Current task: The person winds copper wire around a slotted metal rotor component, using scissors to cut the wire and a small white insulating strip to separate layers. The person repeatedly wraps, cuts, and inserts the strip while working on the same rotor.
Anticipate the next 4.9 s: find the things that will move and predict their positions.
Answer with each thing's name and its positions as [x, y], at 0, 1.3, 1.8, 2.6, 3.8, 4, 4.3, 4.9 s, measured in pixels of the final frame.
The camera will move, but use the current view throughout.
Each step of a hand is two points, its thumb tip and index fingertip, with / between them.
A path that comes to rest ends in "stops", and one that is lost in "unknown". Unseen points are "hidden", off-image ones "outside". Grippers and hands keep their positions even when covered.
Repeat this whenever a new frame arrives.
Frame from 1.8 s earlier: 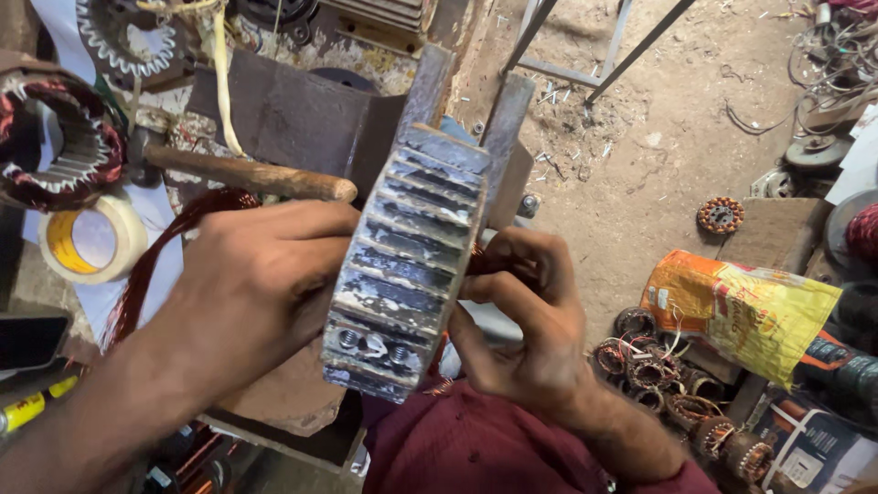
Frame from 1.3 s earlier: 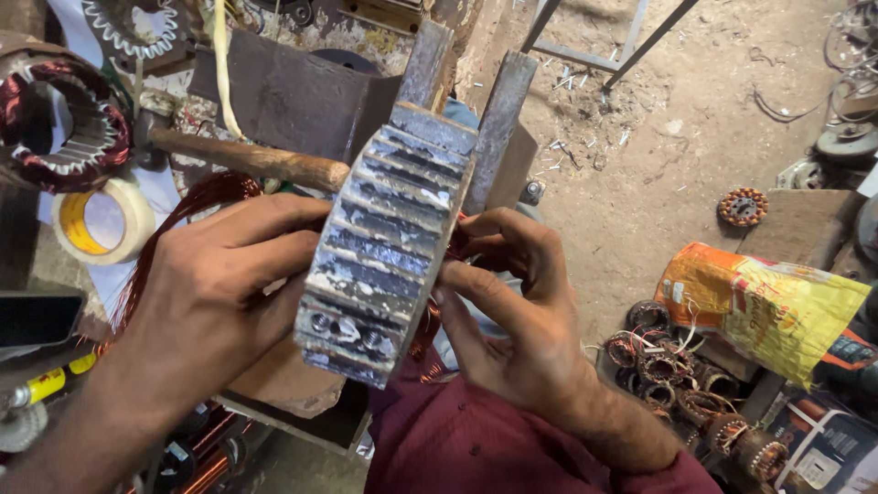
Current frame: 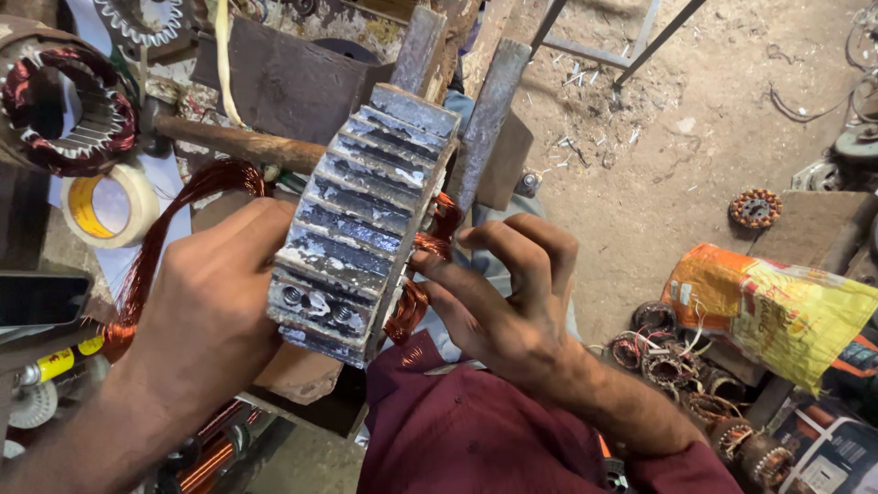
finned metal motor stator with copper winding: [364, 231] [537, 172] [537, 172] [422, 229] [406, 247] [407, 249] [411, 251] [400, 247]
left hand: [314, 279]/[318, 258] [311, 337]/[282, 306] [351, 347]/[350, 332] [364, 346]/[362, 344] [335, 229]/[339, 201] [334, 233]/[339, 205] [339, 240]/[344, 214] [343, 232]/[332, 204]
right hand: [433, 288]/[430, 266] [396, 320]/[368, 312] [399, 346]/[392, 322] [452, 357]/[444, 348] [469, 306]/[463, 275] [450, 304]/[464, 281] [457, 293]/[477, 283] [450, 301]/[456, 281]

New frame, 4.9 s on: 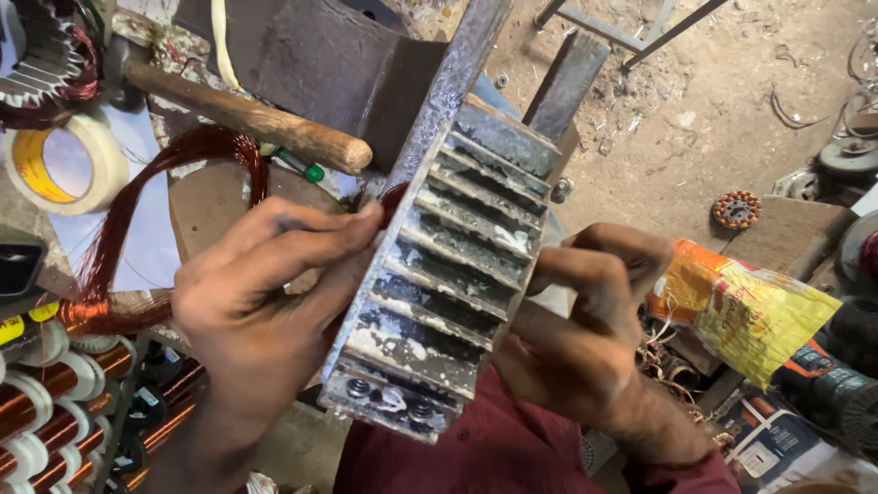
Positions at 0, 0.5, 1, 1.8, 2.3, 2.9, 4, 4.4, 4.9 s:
finned metal motor stator with copper winding: [443, 272] [444, 271] [432, 274] [413, 295] [382, 311] [382, 301] [398, 303] [390, 237] [403, 234]
left hand: [371, 242]/[363, 213] [354, 232]/[331, 217] [356, 246]/[380, 235] [410, 256]/[399, 216] [418, 302]/[445, 286] [441, 271]/[467, 260] [431, 241]/[432, 183] [374, 131]/[384, 119] [411, 129]/[425, 111]
right hand: [477, 319]/[490, 303] [491, 332]/[490, 309] [479, 318]/[498, 261] [467, 285]/[471, 258] [499, 272]/[497, 262] [492, 260]/[494, 237] [510, 244]/[499, 226] [477, 191]/[521, 124] [495, 190]/[531, 113]

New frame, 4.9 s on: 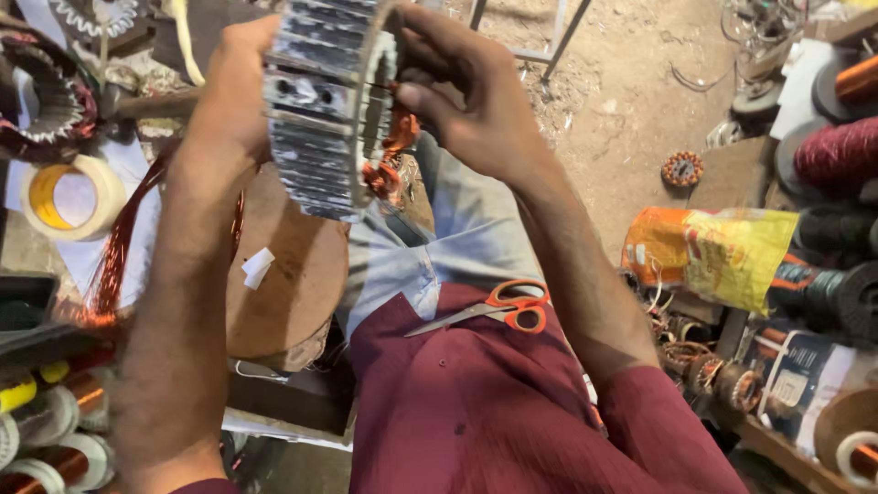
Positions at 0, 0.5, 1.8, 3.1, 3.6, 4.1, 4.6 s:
finned metal motor stator with copper winding: [332, 103] [338, 86] [338, 86] [343, 102] [345, 103] [338, 102] [329, 107]
small white insulating strip: [258, 262] hidden [387, 277] hidden hidden hidden hidden
left hand: [332, 58]/[341, 48] [184, 169]/[173, 161] [355, 280]/[360, 271] [356, 116]/outside [378, 115]/[375, 32] [332, 81]/[321, 33] [289, 103]/[303, 83]
right hand: [407, 93]/[407, 16] [405, 278]/[395, 268] [401, 283]/[392, 263] [425, 122]/[428, 101] [415, 112]/[413, 89] [409, 107]/[407, 84] [406, 105]/[406, 86]

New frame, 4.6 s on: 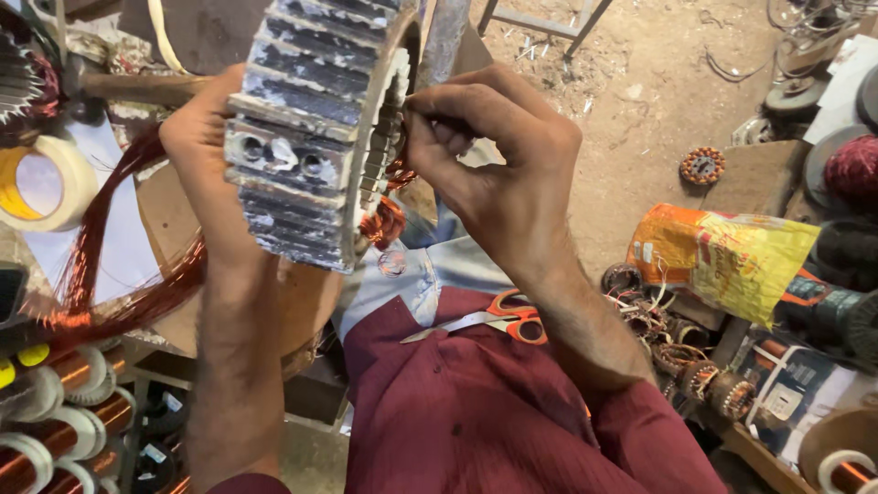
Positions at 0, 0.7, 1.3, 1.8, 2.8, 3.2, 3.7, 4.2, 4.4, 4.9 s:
finned metal motor stator with copper winding: [325, 130] [281, 148] [294, 147] [329, 127] [324, 142] outside [300, 127] [348, 140] [366, 137] [381, 143]
metal vise handle: hidden [493, 118] [493, 118] [493, 117] [527, 43] [510, 94] [500, 118] [524, 58] [499, 78] [492, 101]
left hand: [280, 106]/[297, 82] [296, 124]/[290, 97] [293, 140]/[301, 100] [304, 208]/[296, 132] [255, 245]/[264, 164] [366, 33]/[356, 5] [192, 130]/[261, 146] [305, 134]/[331, 147] [313, 125]/[322, 129] [276, 245]/[241, 97]
right hand: [420, 121]/[421, 100] [415, 244]/[423, 193] [506, 118]/[448, 147] [480, 45]/[439, 38] outside [450, 148]/[520, 57] [435, 118]/[517, 57] outside outside [459, 54]/[453, 15]

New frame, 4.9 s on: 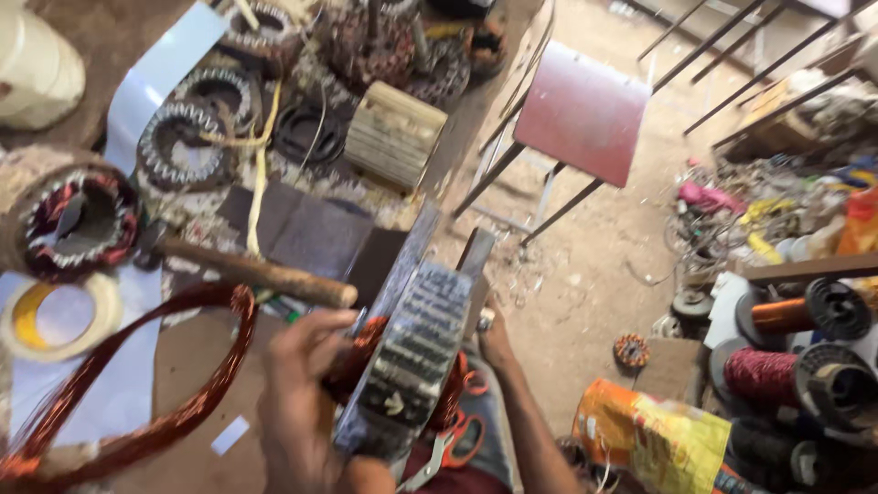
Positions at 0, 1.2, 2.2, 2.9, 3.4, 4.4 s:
finned metal motor stator with copper winding: [409, 357] [419, 324] [436, 317] [452, 305] [436, 312] [445, 309]
left hand: [367, 478]/[332, 329] [362, 384]/[338, 299] [365, 383]/[365, 343] [376, 368]/[346, 360] [380, 352]/[334, 314] [408, 419]/[350, 366]
right hand: [462, 277]/[460, 248] [500, 317]/[492, 310] [468, 399]/[468, 366] [485, 370]/[486, 358] [461, 380]/[463, 358] [449, 423]/[470, 372]

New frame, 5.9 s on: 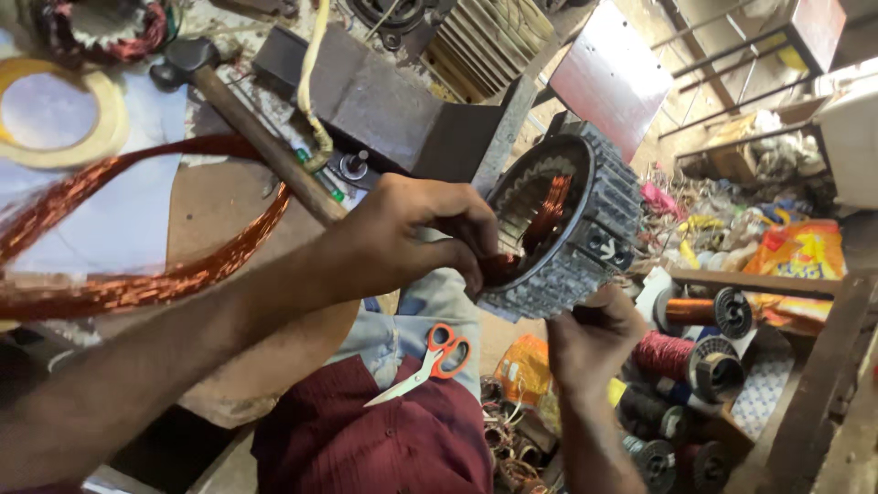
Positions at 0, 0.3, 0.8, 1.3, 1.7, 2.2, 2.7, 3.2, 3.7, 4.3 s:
finned metal motor stator with copper winding: [562, 222] [562, 219] [564, 213] [556, 218] [553, 217] [555, 213] [551, 212] [544, 217] [538, 216] [533, 217]
left hand: [469, 260]/[485, 240] [492, 278]/[483, 260] [456, 258]/[457, 244] [452, 250]/[453, 243] [455, 274]/[456, 255] [460, 277]/[453, 265] [451, 259]/[460, 259] [442, 286]/[452, 264] [447, 278]/[461, 272] [432, 256]/[432, 248]
right hand: [558, 292]/[574, 307] [540, 301]/[574, 289] [566, 310]/[577, 296] [534, 304]/[558, 274] [533, 305]/[553, 280] [532, 304]/[559, 281] [530, 309]/[568, 290] [519, 307]/[539, 289] [511, 304]/[535, 284] [509, 308]/[534, 285]

